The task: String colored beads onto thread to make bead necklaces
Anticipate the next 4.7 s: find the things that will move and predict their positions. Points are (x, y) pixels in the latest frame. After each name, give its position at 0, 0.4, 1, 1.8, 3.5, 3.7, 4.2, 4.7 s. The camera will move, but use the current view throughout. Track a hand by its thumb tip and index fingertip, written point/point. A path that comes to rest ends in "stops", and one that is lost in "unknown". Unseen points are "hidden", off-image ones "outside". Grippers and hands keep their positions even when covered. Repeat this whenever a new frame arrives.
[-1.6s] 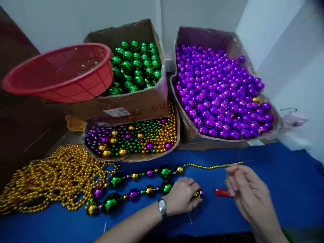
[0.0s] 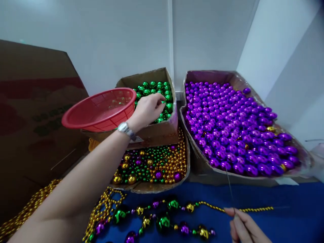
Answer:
long beading needle: hidden (225, 198) (224, 198) (189, 221) (192, 202) stops
large green bead: hidden hidden (172, 173) (171, 196) (200, 217) (199, 216) (203, 215) (203, 216)
left hand: (163, 111)/(164, 108) (157, 122)/(156, 119) (180, 173)/(181, 151) (173, 190)/(170, 178) (158, 164)/(158, 161) (168, 164)/(169, 161) (176, 159)/(177, 156) (180, 178)/(181, 176)

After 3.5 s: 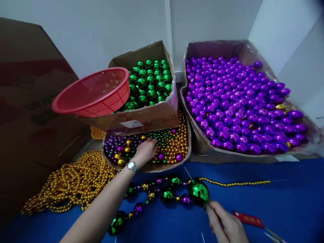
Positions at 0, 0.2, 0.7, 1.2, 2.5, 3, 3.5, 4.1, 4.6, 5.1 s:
long beading needle: (191, 178) (190, 178) (192, 177) (191, 178) (209, 196) (204, 188) (194, 186) (193, 191) (194, 190) (195, 184)
large green bead: (198, 192) (197, 191) (202, 190) (202, 191) (218, 214) (212, 232) stops
medium purple bead: hidden hidden hidden hidden (171, 153) (172, 153) (173, 152) (177, 164) (185, 173) (201, 195)
left hand: (158, 146)/(158, 145) (168, 146)/(169, 143) (176, 141)/(177, 139) (180, 158)/(180, 156) (206, 197)/(209, 198) (174, 154)/(178, 151) (171, 149)/(174, 146) (173, 159)/(178, 158) (183, 170)/(184, 164) (186, 180)/(189, 173)
right hand: (209, 210)/(203, 209) (208, 210)/(202, 211) (210, 209)/(204, 209) (210, 209)/(203, 210) (222, 214)/(212, 200) (215, 211)/(206, 207) (210, 212)/(202, 212) (207, 213)/(200, 211) (207, 211)/(199, 209) (210, 212)/(202, 207)

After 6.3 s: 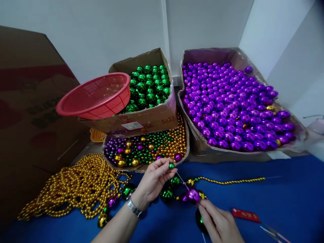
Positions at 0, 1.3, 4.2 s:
long beading needle: (185, 184) (197, 184) hidden
medium purple bead: (193, 196) (204, 193) hidden
small green bead: (172, 165) (190, 174) hidden
left hand: (170, 164)/(172, 162) (192, 176)/(191, 169) (221, 201)/(224, 209)
right hand: (203, 210)/(197, 213) (217, 209)/(209, 203) unknown

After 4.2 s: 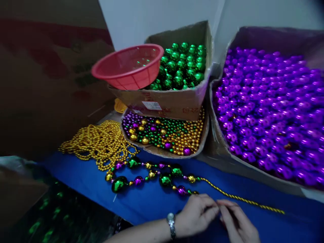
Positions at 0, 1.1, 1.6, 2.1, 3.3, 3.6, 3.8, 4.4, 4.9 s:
multicolored bead necklace: (154, 174) (159, 174) (157, 173) (153, 174) (173, 172) (170, 173) (166, 172) (170, 175) (168, 176)
large green bead: hidden (214, 222) hidden hidden (226, 226) (226, 226) (226, 226) (224, 227) (220, 222)
left hand: (219, 209)/(219, 217) outside/(216, 208) (190, 211)/(195, 200) (182, 203)/(186, 194) (238, 193)/(234, 198) (235, 187)/(230, 191) (230, 181)/(225, 187) (246, 196)/(237, 202) (244, 192)/(239, 197)

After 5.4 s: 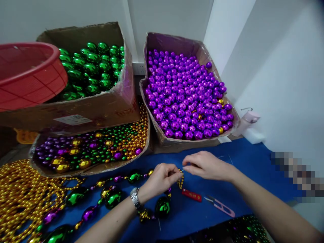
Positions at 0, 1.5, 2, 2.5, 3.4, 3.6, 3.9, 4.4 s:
multicolored bead necklace: (117, 193) (88, 213) (119, 205) (129, 194) (123, 190) stops
large green bead: (163, 207) (158, 213) (173, 205) (183, 200) (174, 190) hidden hidden hidden
left hand: (182, 174)/(178, 181) (197, 172)/(193, 176) (197, 187)/(192, 192) (194, 178)/(189, 186) (175, 178)/(181, 161) (171, 179)/(182, 164) (171, 178)/(180, 160) (173, 177)/(179, 157)

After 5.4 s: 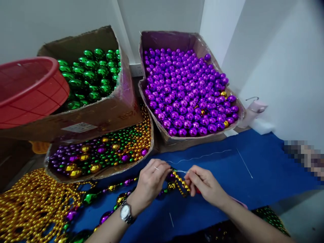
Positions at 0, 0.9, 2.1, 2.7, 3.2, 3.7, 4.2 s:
multicolored bead necklace: (129, 189) (131, 190) (128, 189) (131, 217) (138, 223) (128, 195) (137, 214)
medium purple bead: hidden hidden (179, 165) (167, 154) (178, 169) (178, 165) hidden
left hand: (169, 172)/(173, 170) (169, 163)/(169, 169) (176, 164)/(178, 170) (174, 144)/(168, 156) (180, 179)/(182, 185) (179, 177)/(183, 180) (176, 165)/(174, 173)
right hand: (188, 173)/(186, 181) (207, 154)/(205, 162) (188, 172)/(192, 174) (193, 151)/(212, 155) (191, 168)/(202, 171) (185, 185)/(181, 186) (185, 173)/(175, 163)

